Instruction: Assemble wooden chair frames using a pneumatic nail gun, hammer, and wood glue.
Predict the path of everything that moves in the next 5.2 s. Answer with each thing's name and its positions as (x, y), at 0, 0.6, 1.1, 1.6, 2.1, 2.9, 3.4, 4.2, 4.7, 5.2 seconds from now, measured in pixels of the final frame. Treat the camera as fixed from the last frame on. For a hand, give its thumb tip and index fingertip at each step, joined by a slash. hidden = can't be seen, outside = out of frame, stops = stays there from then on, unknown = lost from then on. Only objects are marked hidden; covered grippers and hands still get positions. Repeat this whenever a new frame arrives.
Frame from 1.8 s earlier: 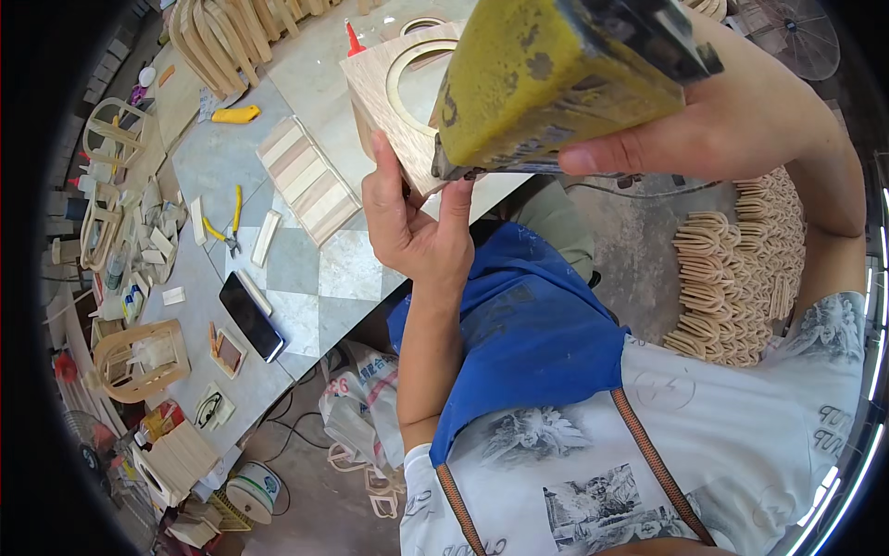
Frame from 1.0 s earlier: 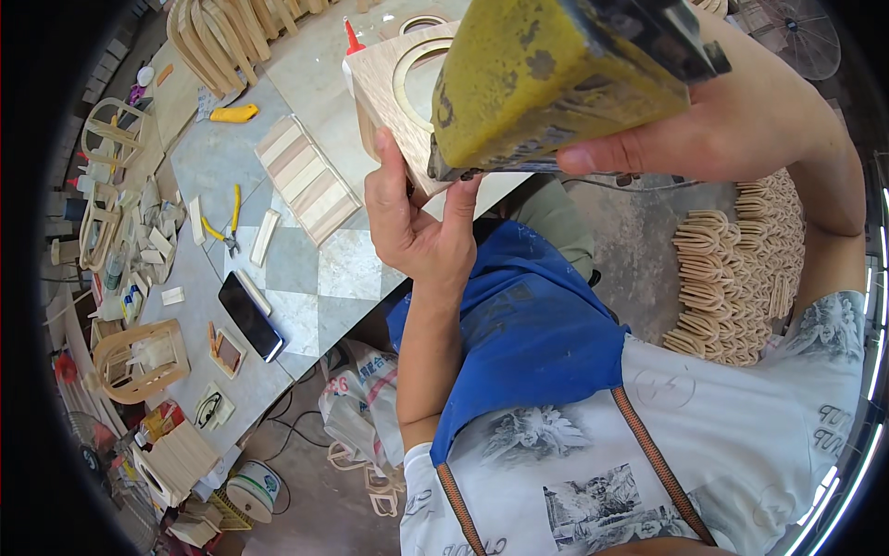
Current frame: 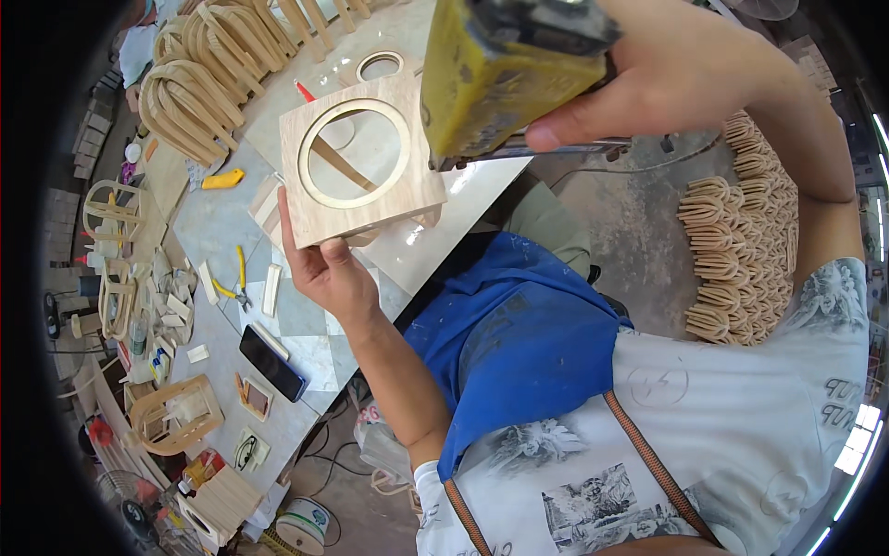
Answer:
wooden frame with arched legs and round-holed top: (358, 160) (322, 163) (335, 161) (346, 158) (347, 158) (352, 156) (371, 166) (403, 184) (426, 233) (423, 202)
yellow pneumatic nail gun: (514, 81) (443, 107) (449, 121) (460, 132) (455, 130) (462, 126) (467, 122) (499, 68) (486, 108) (468, 105)
rusty metal hammer: hidden hidden hidden hidden hidden hidden hidden hidden (562, 40) (529, 29)
left hand: (321, 226)/(284, 194) (388, 198)/(301, 202) (389, 197)/(309, 197) (412, 193)/(327, 185) (412, 192)/(327, 184) (420, 193)/(336, 181) unknown
right hand: (526, 119)/(499, 88) (472, 150)/(457, 120) (484, 153)/(466, 126) (486, 161)/(474, 141) (486, 163)/(460, 126) (498, 153)/(459, 122) (488, 158)/(463, 129) (523, 94)/(495, 73) (502, 119)/(476, 94) (551, 44)/(548, 33)

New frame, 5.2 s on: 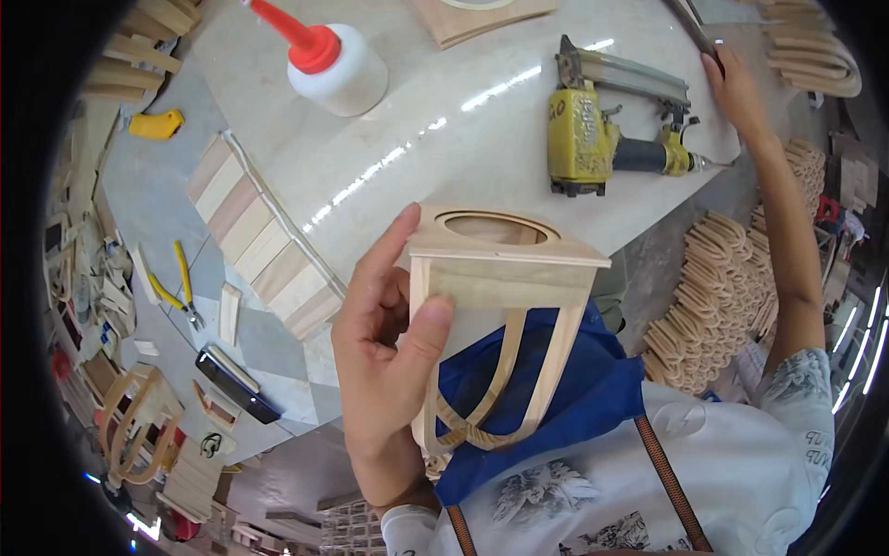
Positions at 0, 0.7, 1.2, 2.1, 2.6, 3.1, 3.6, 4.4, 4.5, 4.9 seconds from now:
wooden frame with arched legs and round-holed top: (497, 320) (496, 338) (492, 346) (492, 349) (495, 342) (484, 319) (457, 311) (489, 264) (493, 269) (450, 263)
rusty metal hammer: (692, 28) (651, 222) (582, 254) (631, 253) (673, 90) (692, 93) (707, 136) (679, 245) (665, 254) (615, 277)
left hand: (440, 295)/(403, 214) (473, 299)/(443, 208) (478, 299)/(448, 211) (478, 298)/(452, 213) (464, 299)/(431, 210) (445, 302)/(397, 215) (415, 306)/(363, 224) (532, 278)/(557, 216) (539, 276)/(557, 222) (532, 275)/(508, 229)
right hand: (704, 61)/(707, 44) (696, 284)/(683, 239) (654, 321)/(610, 270) (658, 320)/(621, 272) (728, 208)/(724, 135) (719, 153)/(714, 118) (709, 174)/(713, 137) (700, 304)/(703, 267) (698, 309)/(700, 270) (686, 326)/(678, 283)

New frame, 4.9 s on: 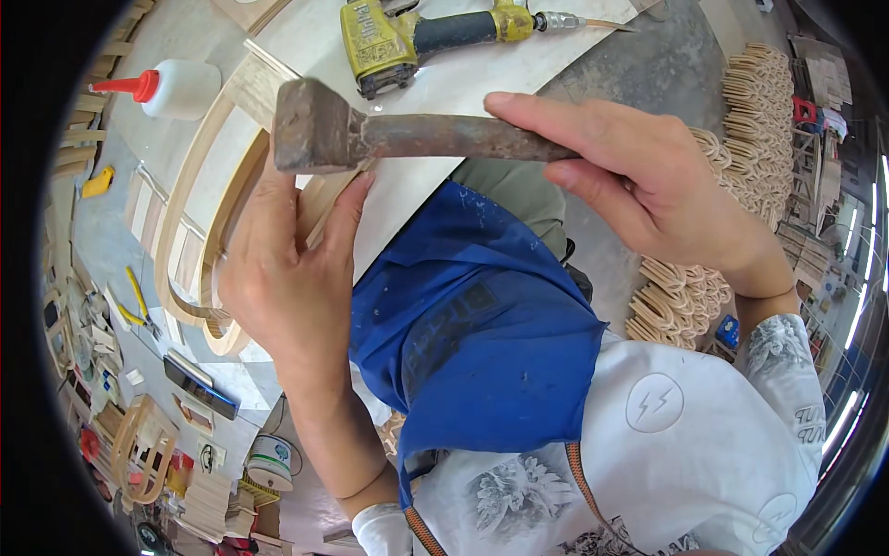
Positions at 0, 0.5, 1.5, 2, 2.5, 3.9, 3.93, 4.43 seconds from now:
wooden frame with arched legs and round-holed top: (250, 188) (249, 190) (359, 237) (360, 239) (347, 243) (297, 247) (297, 249) (319, 218)
rusty metal hammer: (403, 135) (382, 142) (487, 104) (375, 91) (409, 85) (494, 171) stops
left hand: (357, 181)/(295, 140) (350, 180)/(299, 182) (345, 166)/(299, 131) (361, 175)/(328, 171) (353, 170)/(316, 154) (210, 222)/(207, 190) (210, 220)/(204, 191) (358, 226)/(279, 164)
right hand: (576, 182)/(510, 115) (564, 187)/(495, 119) (597, 170)/(551, 90) (573, 152)/(490, 84) (581, 176)/(521, 99) (545, 252)/(529, 198) (542, 255)/(524, 201) (549, 248)/(526, 196)

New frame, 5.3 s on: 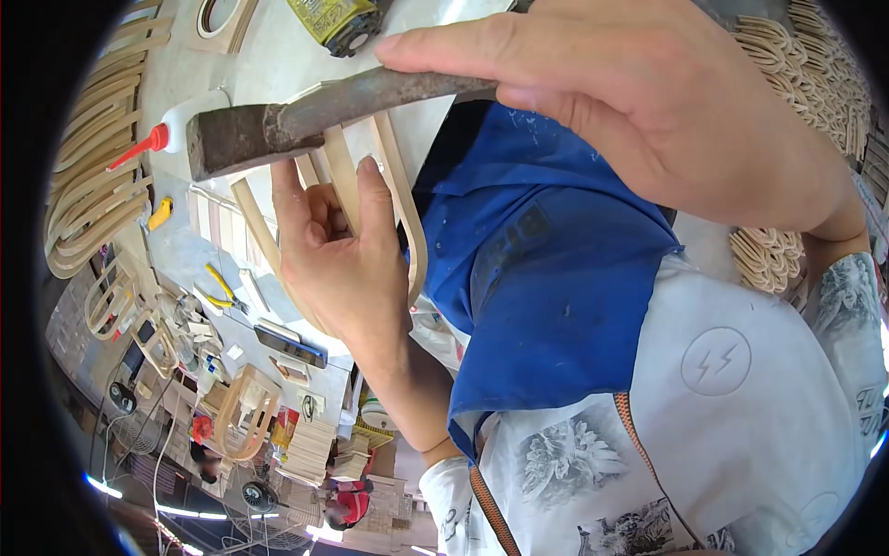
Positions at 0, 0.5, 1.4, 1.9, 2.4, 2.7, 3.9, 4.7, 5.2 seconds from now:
wooden frame with arched legs and round-holed top: (333, 195) (328, 182) (387, 174) (388, 168) (396, 167) (397, 168) (384, 163) (376, 170) (303, 118)
rusty metal hammer: (326, 111) (330, 15) (316, 77) (327, 76) (311, 89) (316, 96) outside (565, 34) (571, 34)
left hand: (362, 166)/(291, 151) (355, 169)/(273, 143) (318, 132)/(287, 122) (330, 105)/(333, 131) (334, 113)/(339, 139) (341, 114)/(339, 140) (341, 112)/(302, 112) (300, 138)/(275, 126) (282, 170)/(190, 151)
right hand: (522, 105)/(399, 61) (573, 48)/outside (518, 76)/(413, 49) (509, 49)/(391, 35) (494, 57)/(370, 46) (507, 63)/(384, 45) (603, 34)/outside (643, 112)/(609, 46) (646, 114)/(613, 54)

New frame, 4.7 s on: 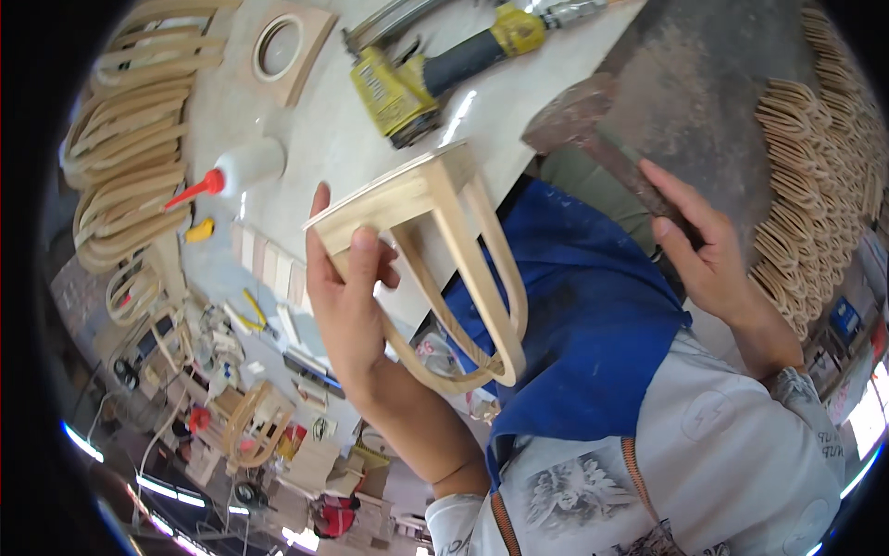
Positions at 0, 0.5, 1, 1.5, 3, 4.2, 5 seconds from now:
wooden frame with arched legs and round-holed top: (424, 257) (378, 243) (341, 280) (362, 307) (429, 261) (375, 281) (364, 283)
yellow pneumatic nail gun: (424, 72) (424, 72) (424, 72) (424, 72) (424, 72) (339, 269) (340, 265)
rusty metal hammer: (604, 150) (610, 146) (615, 173) (623, 168) outside stops
left hand: (359, 222)/(331, 195) (360, 287)/(266, 242) (255, 399)/(242, 341) (259, 425)/(253, 366) (316, 235)/(344, 213) (353, 252)/(315, 219) (355, 251)/(310, 220)
right hand: (661, 231)/(642, 170) (664, 231)/(644, 172) (673, 254)/(661, 199) (678, 251)/(668, 196) (478, 5)/outside (404, 297)/(341, 242) (417, 336)/(358, 291)

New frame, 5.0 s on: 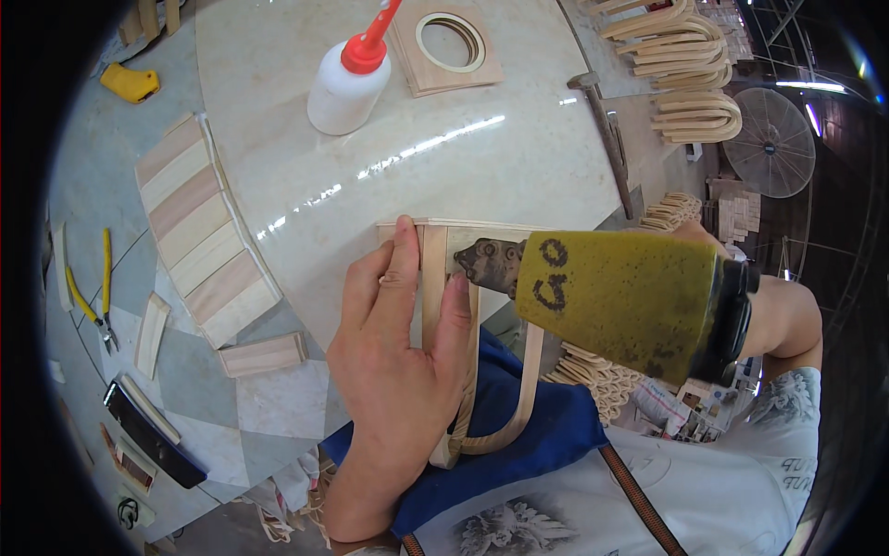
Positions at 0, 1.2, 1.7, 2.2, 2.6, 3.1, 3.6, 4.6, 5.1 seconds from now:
wooden frame with arched legs and round-holed top: (469, 327) (394, 319) (406, 332) (402, 325) (405, 329) (403, 331) (427, 316) (593, 456) outside
yellow pneumatic nail gun: (618, 295) (681, 273) (596, 269) (582, 265) (531, 232) (583, 245) (650, 302) (593, 311) (575, 266)
left hand: (453, 289)/(412, 223) (460, 341)/(479, 308) (450, 341)/(478, 306) (449, 338)/(475, 306) (454, 338)/(479, 307) (452, 332)/(475, 302) (428, 260)/(383, 204) (557, 446)/(595, 467) (478, 539)/(496, 546)
right hand: (625, 353)/(622, 314) (658, 335)/(643, 279) (606, 307)/(579, 279) (609, 294)/(592, 293) (593, 272)/(590, 279) (620, 268)/(625, 279) (634, 331)/(632, 299) (587, 330)/(589, 311) (588, 268)/(587, 242)

